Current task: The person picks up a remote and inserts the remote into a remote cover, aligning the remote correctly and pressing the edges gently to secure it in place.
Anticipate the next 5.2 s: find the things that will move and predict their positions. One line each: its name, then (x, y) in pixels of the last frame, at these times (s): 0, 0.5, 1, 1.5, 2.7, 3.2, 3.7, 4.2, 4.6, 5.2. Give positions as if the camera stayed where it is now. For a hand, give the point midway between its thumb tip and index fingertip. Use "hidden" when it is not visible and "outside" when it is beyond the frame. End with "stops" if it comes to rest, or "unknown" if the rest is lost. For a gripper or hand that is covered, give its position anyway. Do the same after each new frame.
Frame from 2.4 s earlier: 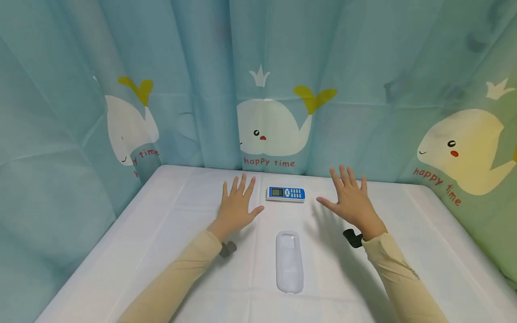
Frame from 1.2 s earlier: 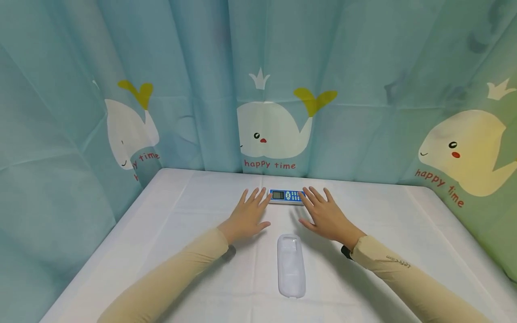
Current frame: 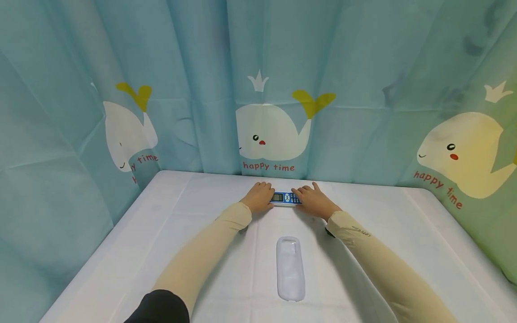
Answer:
blue and white remote control: (286, 198) (287, 193) (290, 186) (289, 189) (289, 204) (287, 211) (288, 215) (288, 212) (288, 219) (290, 221)
left hand: (273, 199) (273, 193) (274, 187) (272, 189) (275, 204) (272, 210) (277, 217) (277, 213) (280, 218) (283, 225)
right hand: (294, 199) (297, 194) (302, 186) (299, 189) (300, 204) (299, 211) (300, 211) (299, 214) (296, 217) (299, 219)

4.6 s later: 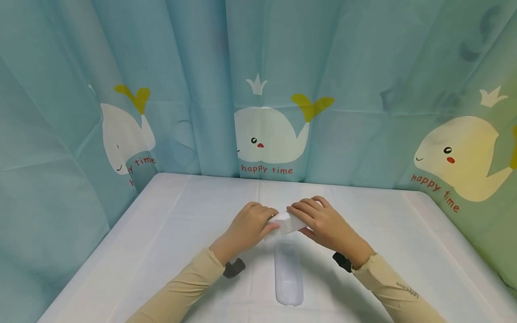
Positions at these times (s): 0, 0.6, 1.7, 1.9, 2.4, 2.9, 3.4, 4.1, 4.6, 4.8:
blue and white remote control: (287, 223) (289, 225) (303, 235) (302, 237) (304, 237) (302, 238) (299, 247) (295, 249) (302, 245) (301, 244)
translucent silicone remote cover: (288, 273) (288, 273) (284, 272) (285, 272) (284, 271) (283, 272) (275, 273) (273, 271) (274, 252) (275, 247)
left hand: (278, 221) (281, 229) (278, 267) (278, 257) (278, 250) (282, 248) (282, 251) (288, 241) (277, 237) (277, 249)
right hand: (294, 220) (298, 222) (308, 230) (307, 231) (309, 232) (306, 235) (305, 247) (301, 244) (310, 247) (308, 248)

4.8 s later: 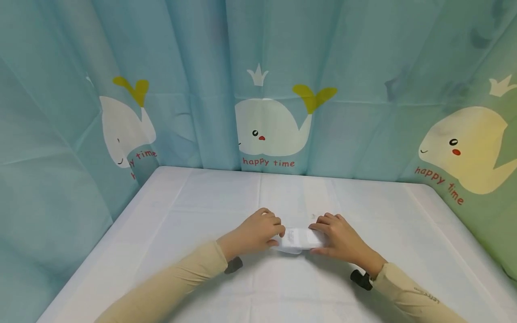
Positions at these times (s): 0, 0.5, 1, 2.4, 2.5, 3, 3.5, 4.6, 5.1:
blue and white remote control: (303, 238) (301, 237) (296, 237) (298, 212) (298, 212) (294, 215) (291, 224) (294, 213) (291, 213)
translucent silicone remote cover: (276, 240) (276, 231) (269, 237) (277, 194) (277, 194) (274, 205) (268, 216) (275, 206) (274, 211)
left hand: (279, 243) (281, 240) (279, 224) (279, 219) (280, 219) (277, 206) (289, 211) (278, 215) (284, 212)
right hand: (310, 242) (306, 243) (301, 238) (305, 221) (304, 220) (303, 218) (296, 225) (301, 216) (299, 213)

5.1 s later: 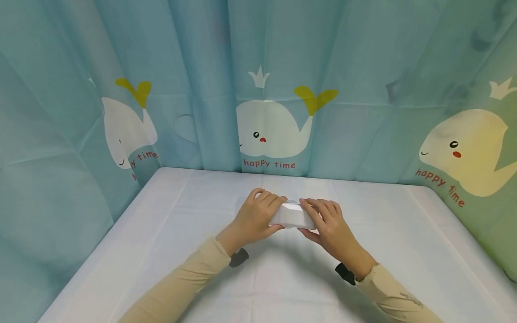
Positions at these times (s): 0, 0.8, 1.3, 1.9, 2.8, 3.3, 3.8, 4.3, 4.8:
blue and white remote control: (292, 214) (289, 220) (290, 213) (292, 199) (286, 212) (285, 214) (290, 202) (289, 202) (288, 212)
translucent silicone remote cover: (275, 213) (272, 219) (276, 211) (277, 188) (274, 208) (272, 209) (277, 195) (276, 197) (275, 210)
left hand: (285, 213) (280, 209) (282, 202) (282, 209) (279, 199) (284, 202) (283, 218) (282, 214) (275, 203)
right hand: (300, 215) (297, 220) (300, 215) (302, 203) (300, 213) (296, 216) (304, 208) (302, 209) (300, 212)

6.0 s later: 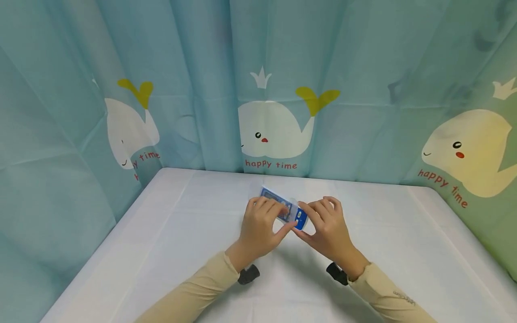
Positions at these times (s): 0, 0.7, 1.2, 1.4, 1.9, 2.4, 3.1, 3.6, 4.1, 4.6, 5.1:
blue and white remote control: (284, 208) (291, 197) (285, 202) (282, 202) (284, 212) (284, 215) (284, 199) (284, 200) (283, 217) (280, 222) (279, 225)
translucent silicone remote cover: (275, 204) (286, 193) (280, 199) (279, 200) (281, 210) (281, 214) (283, 198) (284, 200) (284, 218) (283, 223) (281, 226)
left hand: (292, 221) (291, 216) (293, 222) (299, 227) (284, 209) (272, 212) (292, 225) (290, 219) (280, 218) (275, 225) (272, 226)
right hand: (295, 216) (302, 210) (296, 214) (296, 215) (302, 216) (300, 218) (301, 213) (302, 209) (307, 231) (312, 238) (313, 237)

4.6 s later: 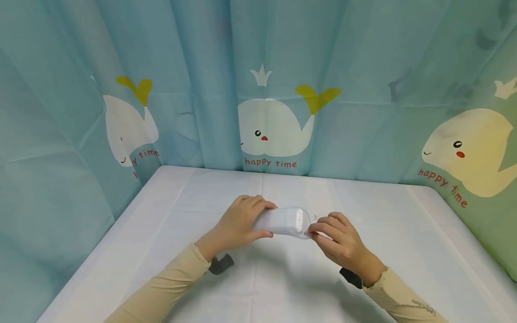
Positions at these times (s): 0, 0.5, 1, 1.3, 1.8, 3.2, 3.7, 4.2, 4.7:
blue and white remote control: (279, 221) (278, 224) (277, 217) (278, 220) (285, 222) (295, 218) (291, 219) (290, 223) (291, 224)
translucent silicone remote cover: (282, 222) (280, 225) (277, 217) (278, 220) (285, 222) (295, 218) (291, 219) (290, 223) (291, 224)
right hand: (311, 237) (312, 236) (302, 245) (306, 221) (300, 218) (308, 220) (307, 217) (306, 220) (305, 224)

